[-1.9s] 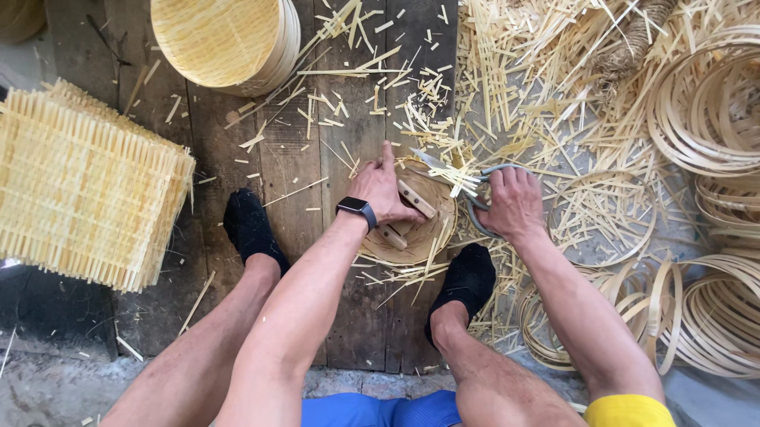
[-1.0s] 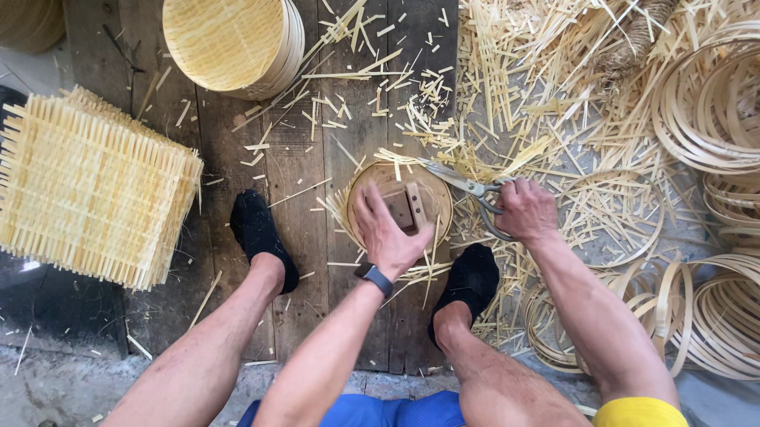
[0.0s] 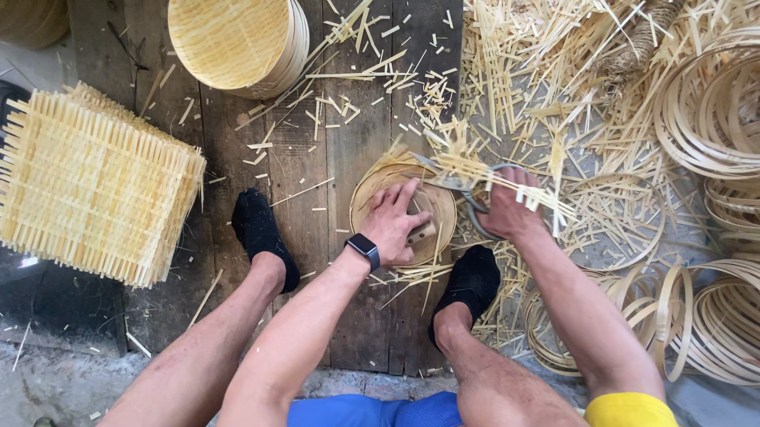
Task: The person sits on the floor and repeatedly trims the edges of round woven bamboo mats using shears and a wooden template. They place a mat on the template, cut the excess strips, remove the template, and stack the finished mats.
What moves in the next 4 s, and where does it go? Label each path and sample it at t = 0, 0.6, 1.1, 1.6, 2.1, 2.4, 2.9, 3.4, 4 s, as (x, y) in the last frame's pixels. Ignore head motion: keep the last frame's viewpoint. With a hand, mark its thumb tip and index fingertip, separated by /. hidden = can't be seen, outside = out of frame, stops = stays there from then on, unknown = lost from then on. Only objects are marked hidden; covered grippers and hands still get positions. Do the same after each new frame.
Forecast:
large metal shears: (463, 186) (480, 186) (477, 191) (464, 188) (485, 184) (463, 191) (540, 246) (548, 155) (519, 142)
round wooden template with handle: (404, 213) (405, 210) (402, 214) (402, 216) (402, 219) (399, 219) (402, 219) (402, 221) (417, 224)
round rimmed woven bamboo mat: (404, 213) (405, 210) (402, 214) (402, 216) (402, 219) (399, 219) (402, 219) (402, 219) (418, 222)
left hand: (405, 250)/(428, 213) (420, 244)/(411, 179) (403, 249)/(421, 190) (390, 252)/(429, 212) (386, 258)/(430, 220) (386, 245)/(431, 228) (394, 249)/(436, 228) (395, 176)/(385, 155) (430, 170)/(424, 167)
right hand: (490, 203)/(509, 184) (495, 198)/(504, 186) (493, 199)/(506, 185) (486, 201)/(505, 181) (497, 197)/(518, 194) (482, 205)/(499, 193) (532, 265)/(552, 269) (545, 185)/(559, 185) (456, 208)/(459, 207)

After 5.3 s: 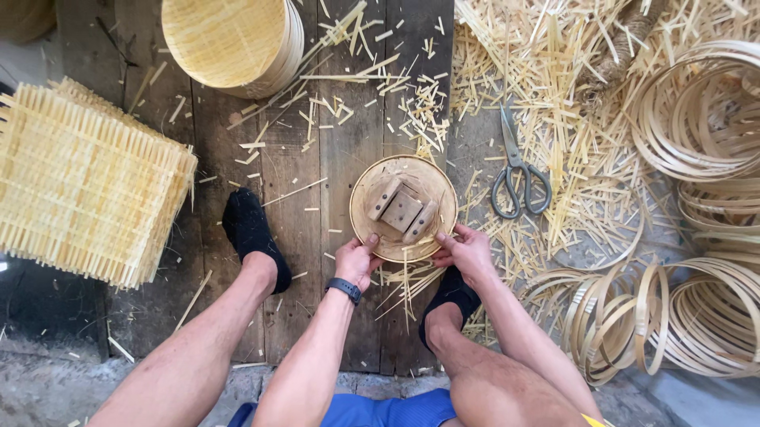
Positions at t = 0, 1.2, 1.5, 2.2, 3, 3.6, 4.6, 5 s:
round wooden template with handle: (403, 209) (509, 196) (502, 203) (505, 196) (495, 188) (401, 188) hidden hidden
round rimmed woven bamboo mat: (403, 209) (370, 186) (368, 169) (237, 7) (220, 14) stops
square woven bamboo mat: (87, 185) (87, 185) (87, 185) (87, 185) (87, 185) (87, 185) (385, 193) (390, 197)
left hand: (374, 234)/(376, 234) (352, 171)/(331, 158) (396, 224)/(404, 204) (263, 101)/(275, 85) (304, 112)/(292, 90) (259, 176)/(233, 153) (401, 269)/(427, 246) (343, 200)/(333, 188)
right hand: (437, 236)/(436, 227) (486, 214)/(538, 179) (480, 213)/(523, 180) (484, 210)/(527, 175) (484, 202)/(522, 175) (439, 209)/(432, 210) (453, 208)/(454, 200) (445, 216)/(454, 202)

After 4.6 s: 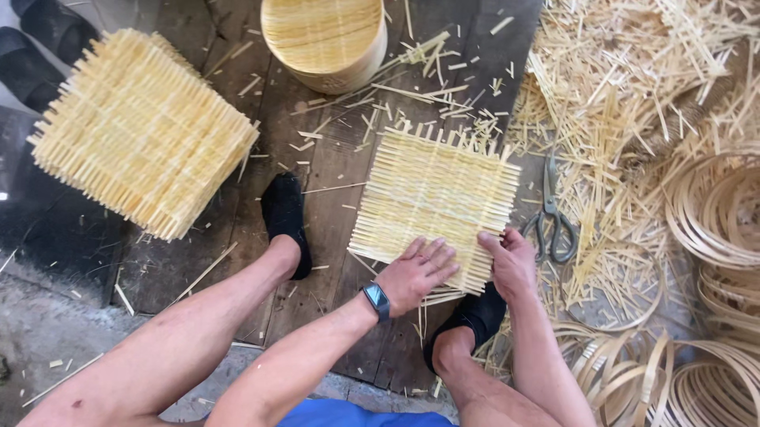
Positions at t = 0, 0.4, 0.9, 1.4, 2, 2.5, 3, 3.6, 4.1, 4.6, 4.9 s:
thin bamboo hoop: (610, 282) (610, 282) (610, 282) (619, 263) (753, 332) (559, 229) (461, 203) (445, 203) (448, 211) stops
left hand: (430, 280)/(461, 262) (383, 205)/(374, 192) (364, 190)/(342, 173) (332, 170)/(309, 151) (428, 176)/(423, 157) (437, 138)/(460, 159) (379, 153)/(398, 167) (389, 191)/(386, 182) (392, 194)/(386, 184) stops
right hand: (488, 233)/(488, 227) (479, 239)/(488, 229) (555, 273)/(578, 271) (571, 289)/(579, 290) outside/(745, 282) (690, 190)/(634, 218) (552, 194)/(533, 198) (499, 214)/(501, 207) (499, 218)/(507, 211) stops

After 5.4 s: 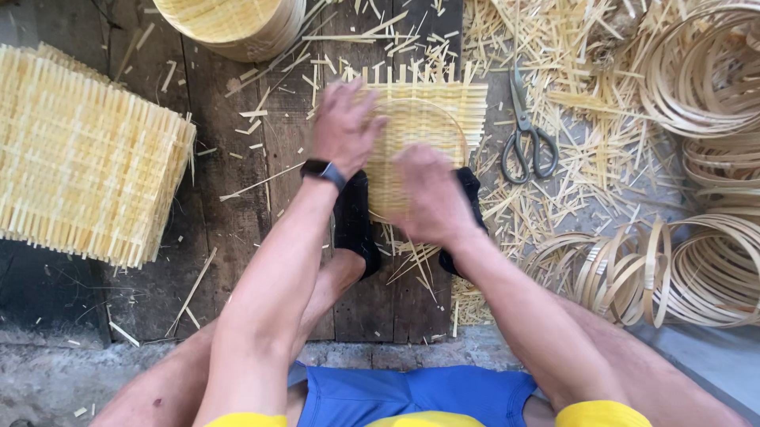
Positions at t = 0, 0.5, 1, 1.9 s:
square woven bamboo mat: (411, 149) (414, 129) (415, 146) (413, 152)
left hand: (382, 117)/(373, 96) (407, 92)/(401, 92) (407, 91)/(399, 104) (396, 89)/(378, 123)
right hand: (395, 211)/(408, 156) (388, 179)/(382, 147) (422, 100)/(423, 107) (449, 104)/(451, 122)

